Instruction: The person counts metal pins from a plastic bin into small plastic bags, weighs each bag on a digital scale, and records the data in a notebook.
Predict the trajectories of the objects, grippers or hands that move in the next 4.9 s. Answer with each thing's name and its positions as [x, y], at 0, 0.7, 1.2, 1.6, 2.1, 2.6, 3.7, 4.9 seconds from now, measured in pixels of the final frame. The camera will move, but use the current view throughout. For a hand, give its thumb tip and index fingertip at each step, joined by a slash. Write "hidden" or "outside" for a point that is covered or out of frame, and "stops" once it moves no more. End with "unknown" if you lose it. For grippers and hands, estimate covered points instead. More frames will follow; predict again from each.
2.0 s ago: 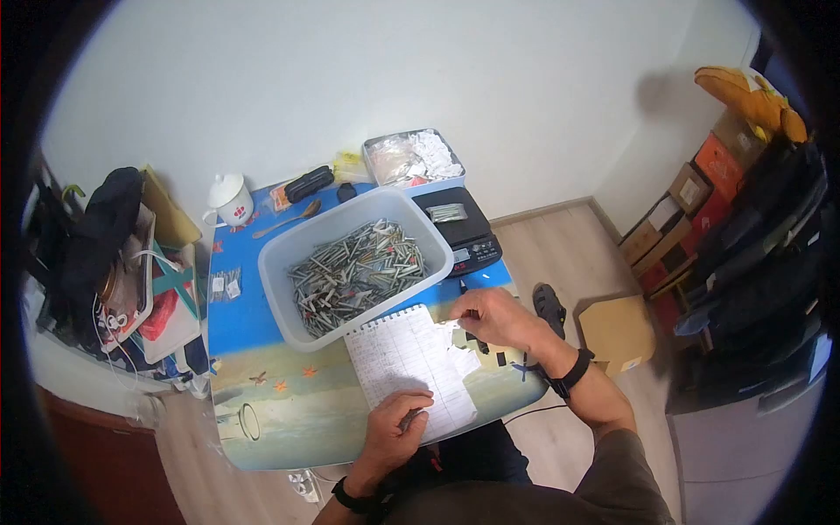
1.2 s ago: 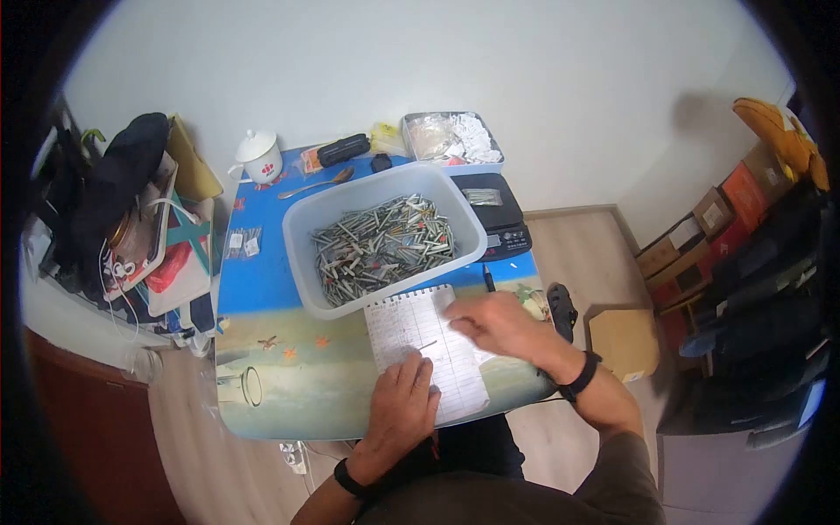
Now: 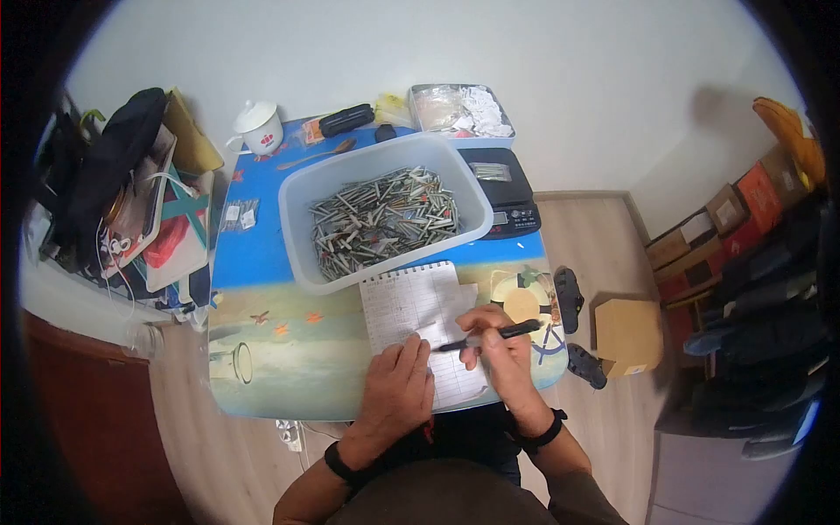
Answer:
black pen: [487, 336] [474, 344] [474, 345] [475, 343] [478, 343] [477, 342] [484, 344] [510, 329]
right hand: [487, 333]/[465, 330] [441, 340]/[441, 336] [440, 340]/[443, 340] [440, 340]/[443, 341] [443, 337]/[444, 337] [443, 338]/[445, 338] [448, 337]/[448, 338] [512, 321]/[498, 295]

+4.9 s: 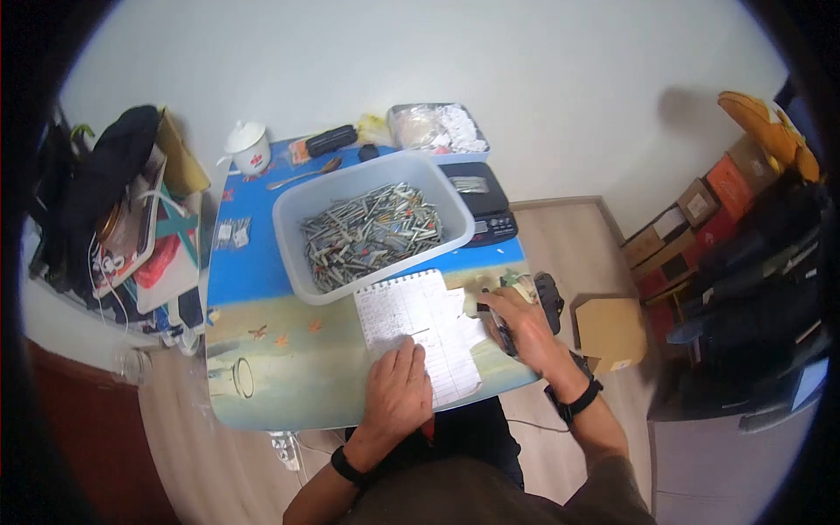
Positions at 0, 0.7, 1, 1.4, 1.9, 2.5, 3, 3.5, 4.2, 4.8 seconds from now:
small white paper label: [420, 335] [420, 335] [420, 335] [420, 335] [420, 335] [420, 335] [420, 335] [420, 335] [458, 390] [477, 419]
black pen: [497, 327] [484, 283] stops
small plastic bag of metal pins: [469, 184] [469, 184] [469, 184] [468, 182] [492, 190] [390, 462] [383, 436] [382, 423] [424, 419] [454, 433]
left hand: [423, 380]/[419, 351] [422, 379]/[421, 344] [418, 381]/[420, 344] [420, 382]/[421, 346] [413, 380]/[419, 348] [417, 472]/[427, 450] [396, 442]/[407, 430] [360, 416]/[397, 412] [403, 407]/[437, 408] [433, 414]/[462, 429]
right hand: [499, 319]/[485, 296] [492, 277]/[470, 248] [496, 185]/[497, 187] [479, 181]/[483, 186] [506, 179]/[511, 184] [404, 459]/[395, 453] [401, 436]/[391, 423] [436, 343]/[432, 324] [466, 391]/[472, 387] [492, 417]/[491, 415]

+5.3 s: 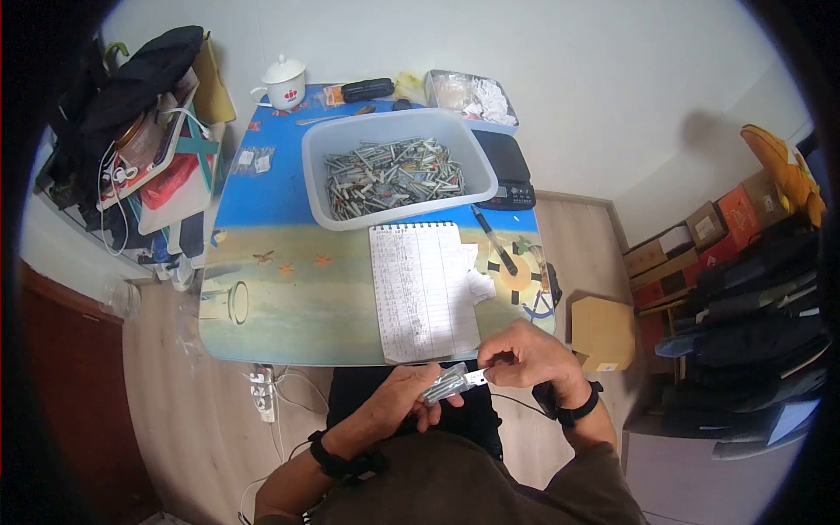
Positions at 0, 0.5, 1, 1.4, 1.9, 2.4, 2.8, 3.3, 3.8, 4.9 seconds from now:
small white paper label: [475, 378] [476, 383] [467, 380] [456, 382] [452, 372] [447, 370] [442, 376] [436, 371] [410, 361] [295, 296]
small plastic bag of metal pins: [446, 385] [450, 387] [451, 384] [448, 383] [442, 375] [438, 372] [437, 376] [434, 371] [410, 361] [296, 289]
left hand: [432, 359]/[456, 388] [439, 362]/[457, 392] [440, 361]/[455, 392] [438, 360]/[455, 389] [427, 354]/[451, 375] [422, 351]/[449, 369] [423, 351]/[451, 369] [426, 354]/[441, 358] [405, 356]/[410, 357] [302, 302]/[319, 305]
right hand: [491, 373]/[487, 369] [497, 376]/[489, 373] [480, 379]/[479, 375] [469, 384]/[469, 380] [465, 371]/[462, 364] [460, 375]/[457, 364] [457, 378]/[457, 370] [452, 380]/[455, 375] [431, 364]/[435, 339] [315, 311]/[313, 301]

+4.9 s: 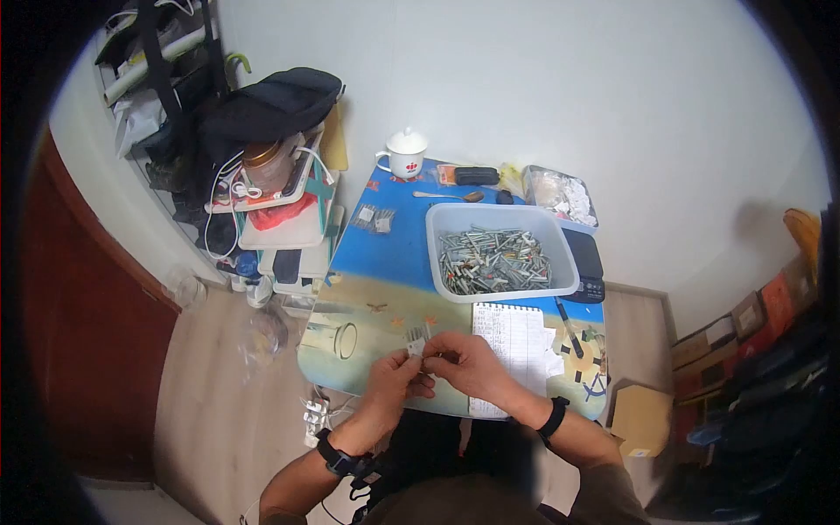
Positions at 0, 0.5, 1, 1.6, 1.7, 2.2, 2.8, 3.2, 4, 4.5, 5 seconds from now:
small white paper label: [416, 348] [393, 255] [408, 224] stops
small plastic bag of metal pins: [417, 343] [396, 254] [409, 224] stops
left hand: [417, 354]/[430, 359] [388, 263]/[393, 266] [403, 229]/[407, 232] [396, 237]/[385, 224] [396, 245]/[386, 232] [467, 351]/[471, 337] [582, 349]/[588, 351] [566, 330]/[570, 336] [554, 330]/[562, 333] stops
right hand: [429, 363]/[428, 355] [440, 388]/[418, 363] [486, 429]/[462, 414] [492, 436]/[472, 420] [496, 436]/[474, 418] [546, 432]/[535, 420] [593, 351]/[586, 341] [595, 236]/[593, 230] [552, 191]/[551, 183] [555, 195]/[556, 188] [550, 201]/[554, 195]

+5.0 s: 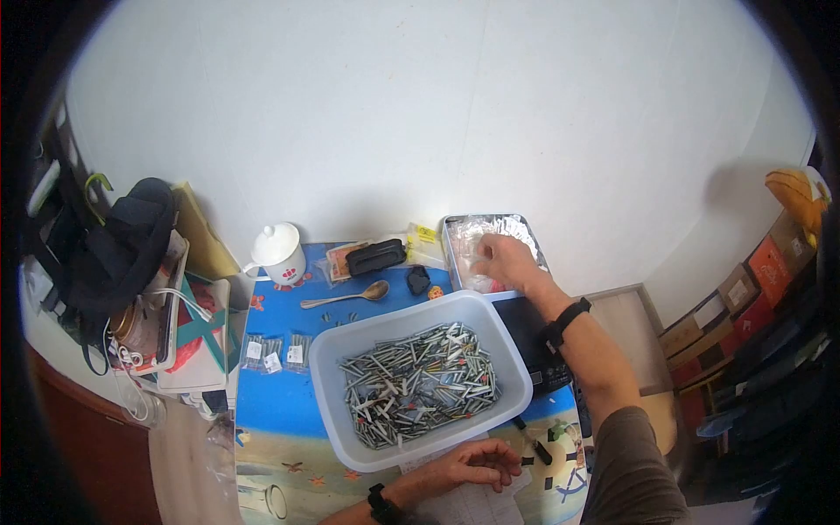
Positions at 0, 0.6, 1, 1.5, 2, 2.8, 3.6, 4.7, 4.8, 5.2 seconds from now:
empty clear plastic bag: hidden hidden hidden [478, 261] [530, 364] outside outside stops
left hand: [497, 475]/[517, 459] [497, 475]/[518, 460] [496, 474]/[518, 459] [497, 475]/[517, 460] [508, 478]/[522, 471] outside outside outside outside outside
right hand: [480, 267]/[484, 255] [492, 250]/[491, 244] [475, 255]/[488, 245] [477, 263]/[488, 262] [536, 367]/[536, 363] outside outside outside outside outside

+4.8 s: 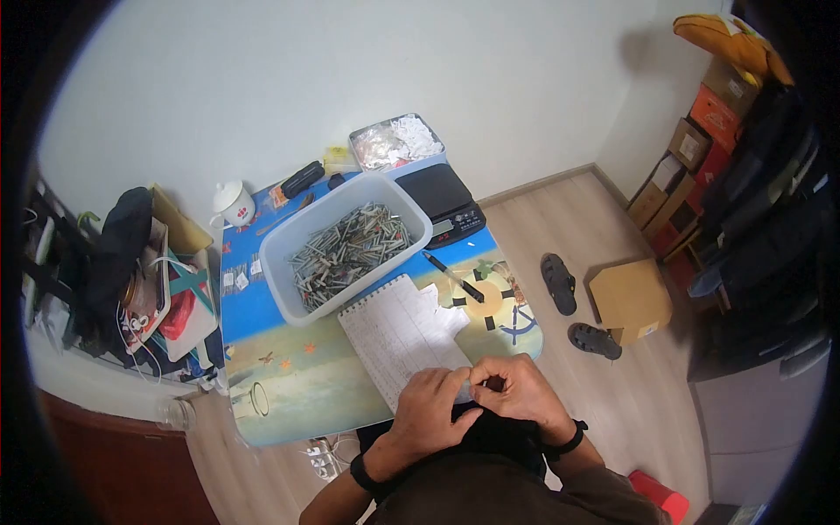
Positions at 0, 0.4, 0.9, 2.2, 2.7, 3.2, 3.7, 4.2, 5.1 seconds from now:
empty clear plastic bag: [465, 392] [465, 394] [462, 397] [447, 414] [454, 425] [462, 395] [464, 385] [477, 378] [468, 391]
left hand: [472, 407]/[470, 374] [473, 405]/[462, 376] [465, 406]/[457, 382] [470, 416]/[463, 413] [473, 439]/[475, 430] [455, 414]/[465, 411] [452, 405]/[458, 399] [459, 390]/[460, 399] [475, 403]/[478, 401]
right hand: [476, 388]/[477, 385] [469, 390]/[467, 378] [464, 388]/[471, 385] [482, 412]/[466, 408] [469, 424]/[460, 423] [477, 388]/[473, 398] [481, 371]/[476, 381] [496, 376]/[485, 375] [478, 394]/[466, 395]

